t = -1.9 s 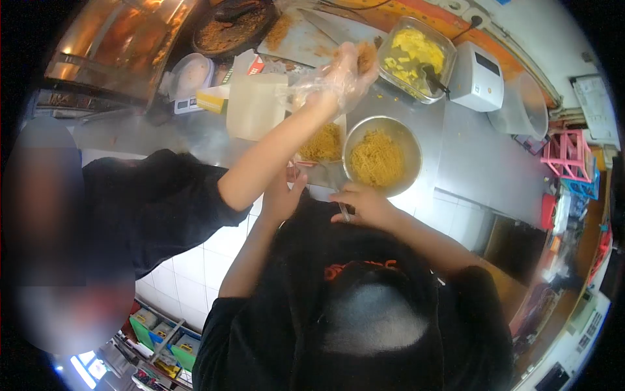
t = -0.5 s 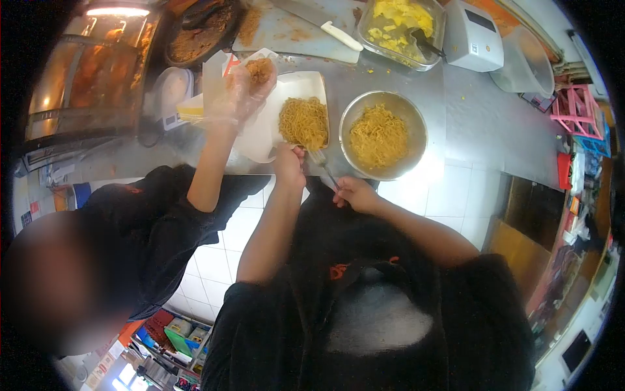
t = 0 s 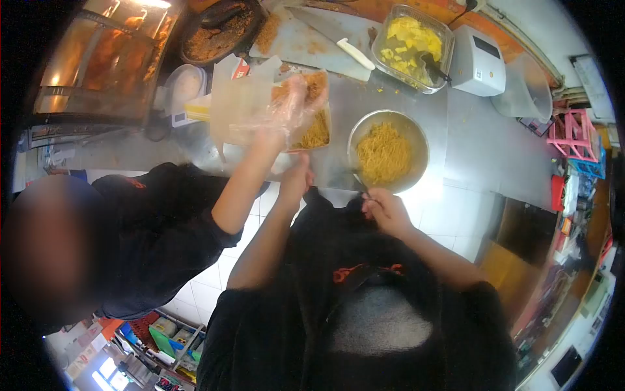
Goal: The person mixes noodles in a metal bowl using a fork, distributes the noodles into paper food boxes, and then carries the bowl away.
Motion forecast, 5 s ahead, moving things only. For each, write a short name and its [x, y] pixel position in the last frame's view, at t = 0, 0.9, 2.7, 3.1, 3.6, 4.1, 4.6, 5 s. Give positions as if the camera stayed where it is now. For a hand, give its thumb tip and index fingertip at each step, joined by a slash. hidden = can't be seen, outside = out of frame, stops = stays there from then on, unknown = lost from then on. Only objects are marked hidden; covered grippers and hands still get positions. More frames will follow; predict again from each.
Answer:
round metal mixing bowl: [388, 152] [396, 154] [423, 140] [423, 140] [423, 140] [423, 140] [427, 142] [443, 141]
metal fork: [361, 184] [426, 167] [452, 147] [458, 142] [446, 147] [452, 151] [494, 141] [546, 126]
large paper food box: hidden hidden [225, 167] [379, 170] [383, 150] [388, 154] stops
yellow noodles: [383, 153] [388, 156] [414, 138] [416, 139] [408, 141] [410, 144] [436, 137] [486, 110]
left hand: [304, 157]/[309, 175] [361, 169]/[365, 169] [215, 210]/[220, 208] [335, 214]/[317, 189] [367, 196]/[340, 180] [400, 199]/[395, 195] [407, 168]/[409, 178] [440, 191]/[430, 190]
right hand: [371, 203]/[366, 199] [442, 171]/[443, 173] [466, 154]/[466, 148] [475, 144]/[474, 146] [461, 150]/[461, 149] [463, 155]/[468, 155] [502, 148]/[507, 152] [549, 136]/[552, 140]

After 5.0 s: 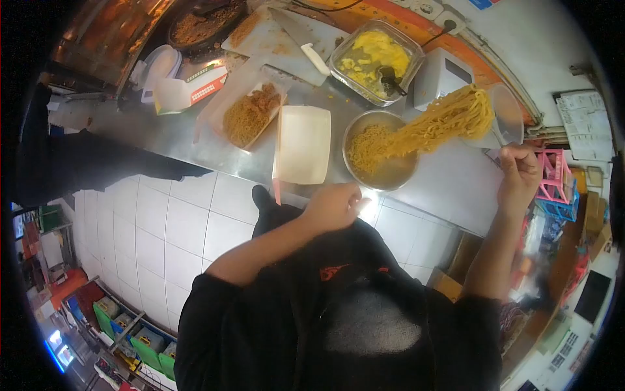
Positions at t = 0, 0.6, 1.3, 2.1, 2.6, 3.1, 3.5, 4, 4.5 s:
metal fork: [498, 138] [561, 108] [443, 116] [373, 187] [352, 207] [374, 200] [378, 161] [422, 153] [385, 149]
yellow noodles: [435, 124] [498, 79] [386, 93] [371, 147] [371, 147] [371, 147] [368, 144] [374, 138] [362, 144]
left hand: [365, 200]/[355, 198] [276, 156]/[277, 131] [268, 154]/[271, 133] [271, 156]/[272, 136] [260, 155]/[268, 134] [253, 155]/[262, 132] stops
right hand: [501, 149]/[505, 153] [562, 127]/[555, 130] [463, 120]/[467, 125] [352, 193]/[353, 192] [368, 222]/[367, 220] [389, 211]/[388, 211] [395, 169]/[396, 169] [436, 172]/[436, 172] [395, 158]/[398, 157]

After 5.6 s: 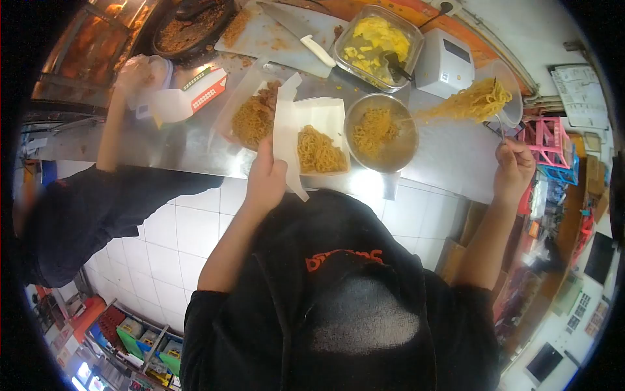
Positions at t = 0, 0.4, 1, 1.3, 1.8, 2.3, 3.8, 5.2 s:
round metal mixing bowl: [381, 133] [381, 133] [381, 133] [381, 133] [381, 133] [381, 133] [390, 153] [421, 128]
metal fork: [502, 131] [509, 125] [353, 176] [364, 193] [364, 165] hidden hidden [452, 132]
yellow noodles: [474, 102] [475, 91] [374, 130] [374, 130] [374, 130] [374, 130] [376, 155] [402, 134]
left hand: [278, 162]/[279, 135] [277, 161]/[278, 135] [273, 157]/[273, 132] [266, 158]/[269, 134] [267, 159]/[273, 131] [269, 156]/[269, 128] [376, 115]/[372, 111] [348, 131]/[347, 138]
right hand: [504, 147]/[505, 144] [508, 144]/[511, 138] [370, 194]/[366, 185] [385, 209]/[381, 205] [370, 186]/[367, 181] [362, 171]/[353, 162] [432, 170]/[428, 164] [475, 156]/[473, 146]

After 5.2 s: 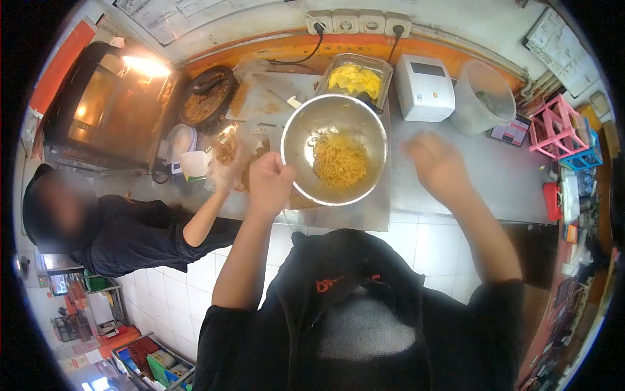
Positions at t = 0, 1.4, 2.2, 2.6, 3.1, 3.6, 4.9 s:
round metal mixing bowl: [334, 150] hidden [366, 99] [310, 111] [323, 152] [334, 160] [360, 177]
metal fork: [383, 145] hidden [414, 89] [393, 96] [398, 154] hidden [416, 166]
yellow noodles: [339, 160] hidden [376, 118] [323, 131] [335, 176] [352, 177] [360, 195]
right hand: [418, 160]/[411, 151] [481, 156]/[479, 152] [458, 105]/[457, 87] [424, 113]/[414, 101] [435, 160]/[424, 153] [489, 214]/[484, 208] [463, 173]/[453, 166]

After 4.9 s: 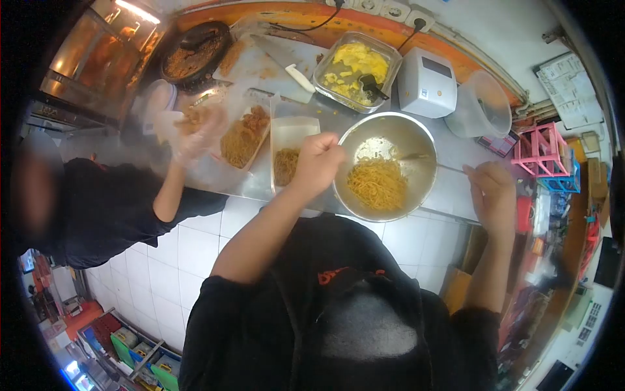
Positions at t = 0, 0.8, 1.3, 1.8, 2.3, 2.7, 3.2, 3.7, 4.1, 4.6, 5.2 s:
round metal mixing bowl: [385, 166] [424, 202] [437, 208] [437, 188] [429, 176] [427, 177] [427, 175] [425, 173] [428, 169] [407, 167] [170, 100]
metal fork: [435, 163] [460, 129] [500, 191] [500, 193] [496, 184] [494, 183] [492, 182] [489, 179] hidden hidden hidden
small paper box with red and green lid: [171, 124] [171, 124] [171, 124] [171, 124] [171, 124] [171, 124] [171, 124] [171, 124] [171, 124] [169, 118] [179, 139]
yellow noodles: [377, 184] [406, 213] [416, 214] [414, 187] [408, 175] [404, 175] [406, 174] [403, 174] [410, 168] [394, 166] [199, 109]
left hand: [341, 152]/[331, 162] [392, 167]/[386, 174] [347, 226]/[350, 216] [272, 251]/[271, 234] [242, 252]/[238, 249] [242, 258]/[239, 259] [242, 254]/[239, 257] [237, 245]/[236, 250] [180, 188]/[178, 187] [168, 147]/[167, 139] [171, 142]/[171, 137]
right hand: [478, 180]/[472, 171] [476, 174]/[474, 169] [469, 210]/[469, 206] [467, 205]/[467, 195] [463, 190]/[465, 191] [460, 191]/[462, 193] [457, 190]/[458, 184] [456, 189]/[457, 181] [453, 191]/[451, 175] [433, 193]/[438, 175] [188, 81]/[189, 77]

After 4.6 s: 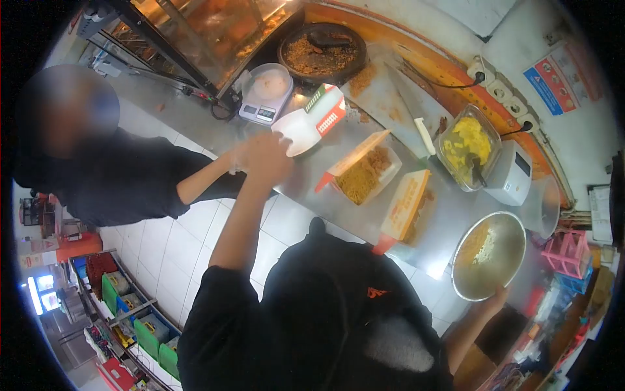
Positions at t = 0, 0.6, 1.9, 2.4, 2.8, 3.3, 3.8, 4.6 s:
round metal mixing bowl: [488, 256] [327, 114] [292, 108] [300, 108] [268, 192] [216, 287] [149, 314] [81, 253]
metal fork: hidden hidden hidden [309, 39] [299, 113] [239, 304] [149, 322] hidden
small paper box with red and green lid: [305, 125] [302, 146] [301, 131] [299, 114] stops
yellow noodles: [473, 245] [331, 127] [307, 134] [307, 134] [307, 134] [307, 134] [307, 134] hidden
left hand: [288, 154]/[289, 144] [281, 143]/[280, 135] [272, 138]/[269, 136] [251, 95]/[260, 95] [217, 190]/[223, 193] [205, 320]/[208, 313] [152, 340]/[155, 336] [84, 243]/[86, 242]
right hand: [498, 283]/[505, 270] [373, 115]/[372, 110] [319, 121]/[317, 120] [318, 68]/[332, 64] [285, 134]/[295, 122] [260, 309]/[255, 300] [165, 336]/[159, 330] [81, 220]/[79, 214]

